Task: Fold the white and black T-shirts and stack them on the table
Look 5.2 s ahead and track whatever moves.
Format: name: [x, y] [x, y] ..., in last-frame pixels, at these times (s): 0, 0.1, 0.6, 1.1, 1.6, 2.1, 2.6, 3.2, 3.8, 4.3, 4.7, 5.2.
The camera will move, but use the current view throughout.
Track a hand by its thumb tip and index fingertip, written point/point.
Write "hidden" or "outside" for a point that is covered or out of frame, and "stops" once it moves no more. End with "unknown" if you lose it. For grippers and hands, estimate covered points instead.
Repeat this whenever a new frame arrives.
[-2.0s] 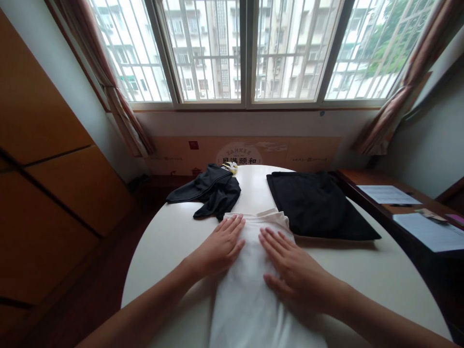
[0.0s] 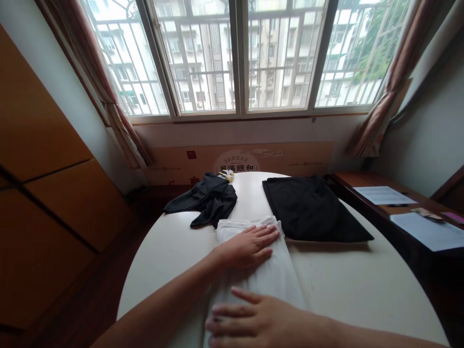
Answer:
white T-shirt: [254, 280] [253, 274] [251, 282] [249, 281] [248, 279] [248, 275] [277, 252] [307, 192] [309, 197] [309, 196] [311, 198] [302, 196]
left hand: [271, 252]/[280, 232] [267, 246]/[276, 229] [260, 240]/[266, 225] [225, 223]/[210, 231] [226, 235]/[215, 232] [231, 233]/[224, 236] [245, 206]/[246, 201] [291, 169]/[287, 175] [302, 200]/[294, 205] [297, 217]/[287, 219] [295, 224]/[296, 225] [319, 245]/[320, 222]

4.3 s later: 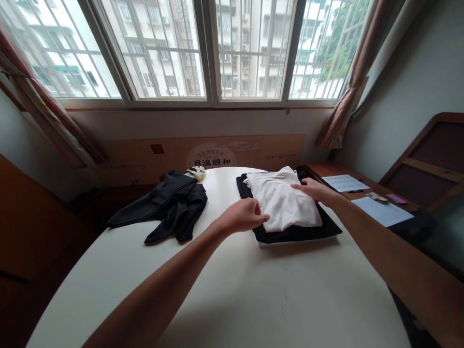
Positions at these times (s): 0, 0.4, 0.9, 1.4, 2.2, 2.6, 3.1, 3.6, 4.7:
black Nike T-shirt: [168, 205] [168, 205] [168, 205] [168, 205] [168, 205] [175, 207] [197, 208] [195, 218] [227, 303]
left hand: [271, 223]/[260, 225] [270, 230]/[271, 230] [295, 251]/[295, 225] [298, 265]/[300, 236] [251, 207]/[254, 194] [168, 206]/[165, 195] [178, 202]/[181, 202] [229, 196]/[229, 203] unknown

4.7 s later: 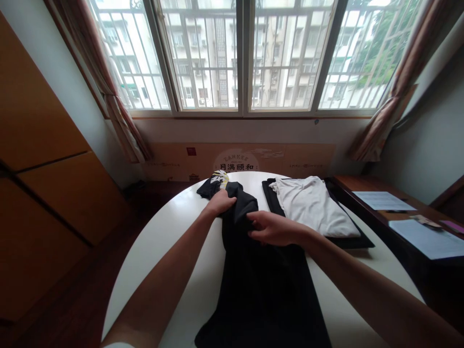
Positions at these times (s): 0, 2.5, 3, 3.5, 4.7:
black Nike T-shirt: [257, 276] [252, 263] [251, 259] [254, 265] [255, 254]
right hand: [249, 239]/[247, 234] [260, 222]/[251, 198] [275, 186]/[273, 188] [289, 222]/[285, 217] [297, 186]/[298, 187]

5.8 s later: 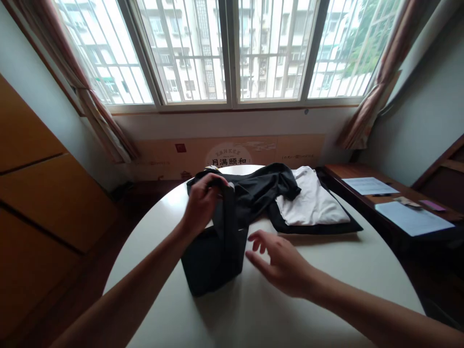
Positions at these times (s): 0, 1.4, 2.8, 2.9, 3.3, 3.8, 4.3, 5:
black Nike T-shirt: [233, 215] [217, 202] [232, 257] [234, 252] [237, 242] [241, 242] [240, 239] [239, 238]
left hand: [221, 188]/[226, 188] [108, 197]/[112, 200] [179, 200]/[177, 198] [192, 191]/[191, 185] [188, 178]/[185, 178] [188, 179]/[183, 176] [216, 186]/[212, 177] [261, 304]/[273, 261]
right hand: [248, 251]/[248, 243] [279, 235]/[279, 215] [286, 179]/[290, 181] [281, 177]/[289, 183] [291, 171]/[290, 172] [293, 174]/[295, 173] [276, 179]/[276, 171] [314, 283]/[324, 291]

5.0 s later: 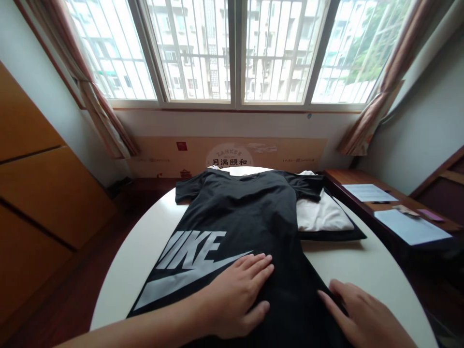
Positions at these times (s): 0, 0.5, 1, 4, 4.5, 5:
black Nike T-shirt: [243, 242] [251, 246] [246, 251] [247, 234] [240, 240] [238, 241]
left hand: [267, 313]/[279, 268] [270, 336]/[283, 274] outside [307, 237]/[302, 211] [307, 240]/[301, 216] [301, 222]/[297, 215]

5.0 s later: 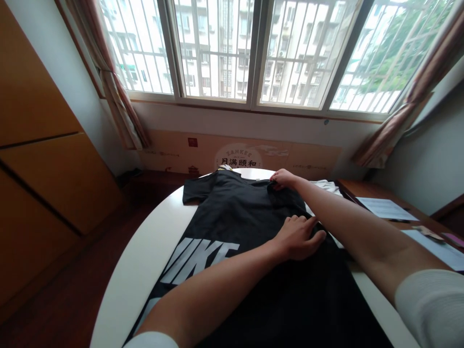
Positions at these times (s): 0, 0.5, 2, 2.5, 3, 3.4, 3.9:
black Nike T-shirt: [250, 246] [252, 248] [244, 257] [241, 258] [242, 260] [243, 252] [238, 255]
left hand: [327, 235]/[319, 226] [311, 225]/[309, 223] [265, 193]/[260, 185] [259, 203]/[251, 193] [251, 189]/[245, 181] [246, 182]/[245, 183] [242, 182]/[241, 181]
right hand: [268, 183]/[269, 182] [310, 210]/[307, 205] unknown

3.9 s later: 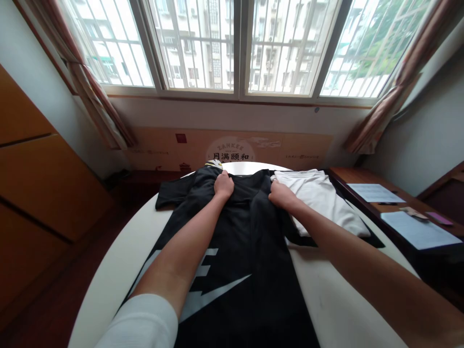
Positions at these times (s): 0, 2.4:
right hand: [273, 194]/[272, 187] [248, 177]/[250, 175]

